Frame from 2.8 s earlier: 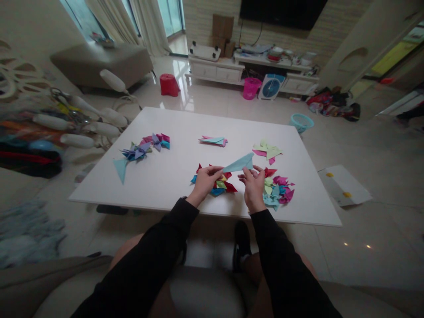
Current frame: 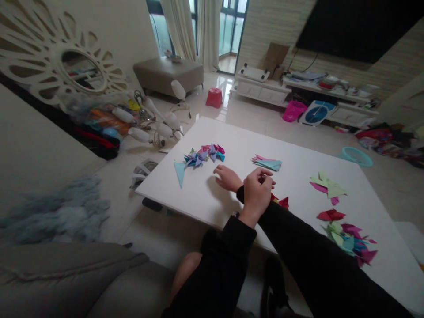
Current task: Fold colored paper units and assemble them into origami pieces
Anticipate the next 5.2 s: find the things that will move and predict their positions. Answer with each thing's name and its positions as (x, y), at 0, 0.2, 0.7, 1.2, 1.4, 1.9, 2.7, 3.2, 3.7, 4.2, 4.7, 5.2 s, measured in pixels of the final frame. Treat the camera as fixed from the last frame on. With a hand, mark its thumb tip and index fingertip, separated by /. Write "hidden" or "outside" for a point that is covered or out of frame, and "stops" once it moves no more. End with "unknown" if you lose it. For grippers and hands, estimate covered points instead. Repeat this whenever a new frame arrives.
light blue folded paper unit: (180, 171) (179, 170) (172, 179) (219, 175) (284, 190) (296, 185) (296, 184) (296, 184) (291, 183) (292, 186) (296, 187) (300, 190)
left hand: (269, 179)/(273, 175) (263, 176)/(266, 173) (264, 175)/(267, 173) (265, 176)/(268, 173) (278, 189)/(280, 187) (312, 210)/(300, 202) (311, 200)/(303, 202) (313, 204)/(302, 204) (307, 204)/(301, 201) (310, 207)/(293, 196) (316, 204)/(300, 198) (315, 203)/(300, 195)
right hand: (218, 176)/(215, 173) (181, 193)/(178, 183) (187, 186)/(186, 186) (240, 188)/(242, 190) (285, 206)/(284, 203) (306, 211)/(303, 208) (309, 208)/(309, 204) (314, 206)/(311, 208) (310, 208)/(312, 207) (312, 207)/(306, 206) (312, 207)/(307, 206) (315, 207)/(318, 205)

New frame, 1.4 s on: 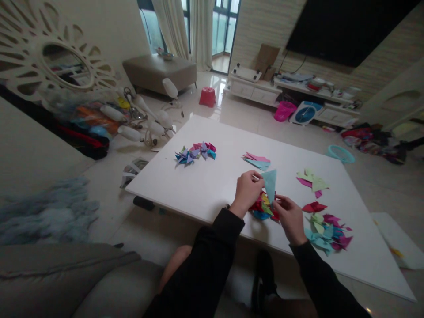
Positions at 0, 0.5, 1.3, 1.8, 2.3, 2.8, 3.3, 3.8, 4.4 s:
light blue folded paper unit: (270, 184) (283, 180) (284, 179) (284, 179) (280, 178) (281, 181) (284, 182) (288, 185) (289, 185)
left hand: (263, 182)/(264, 181) (293, 201)/(283, 195) (292, 192)/(286, 194) (293, 195)/(285, 196) (289, 195)/(284, 193) (292, 198)/(277, 189) (296, 195)/(283, 191) (295, 194)/(284, 187) (299, 207)/(284, 190)
right hand: (270, 199)/(270, 196) (288, 202)/(286, 199) (290, 199)/(291, 196) (294, 197)/(293, 199) (291, 200)/(294, 198) (293, 198)/(289, 198) (292, 198)/(289, 198) (296, 198)/(299, 197) (292, 199)/(291, 198)

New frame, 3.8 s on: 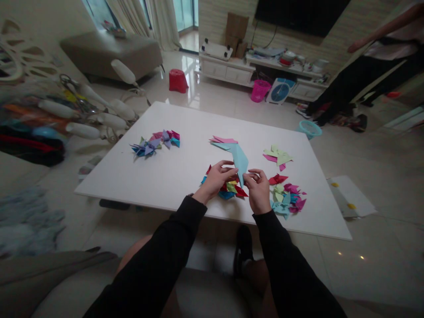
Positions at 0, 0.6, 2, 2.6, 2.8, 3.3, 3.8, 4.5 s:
light blue folded paper unit: (240, 162) (241, 162) (240, 159) (235, 160) (240, 161) (248, 162) (251, 165) (251, 167)
left hand: (240, 170)/(234, 165) (244, 181)/(235, 167) (233, 170)/(226, 170) (238, 175)/(233, 174) (241, 176)/(236, 174) (240, 181)/(240, 175) (241, 184)/(241, 176) (236, 178)/(232, 175)
right hand: (244, 173)/(250, 172) (241, 175)/(242, 174) (243, 174)/(244, 174) (239, 174)/(238, 175) (238, 175)/(239, 175) (242, 174)/(248, 176) (244, 173)/(252, 176) (252, 178)/(256, 172)

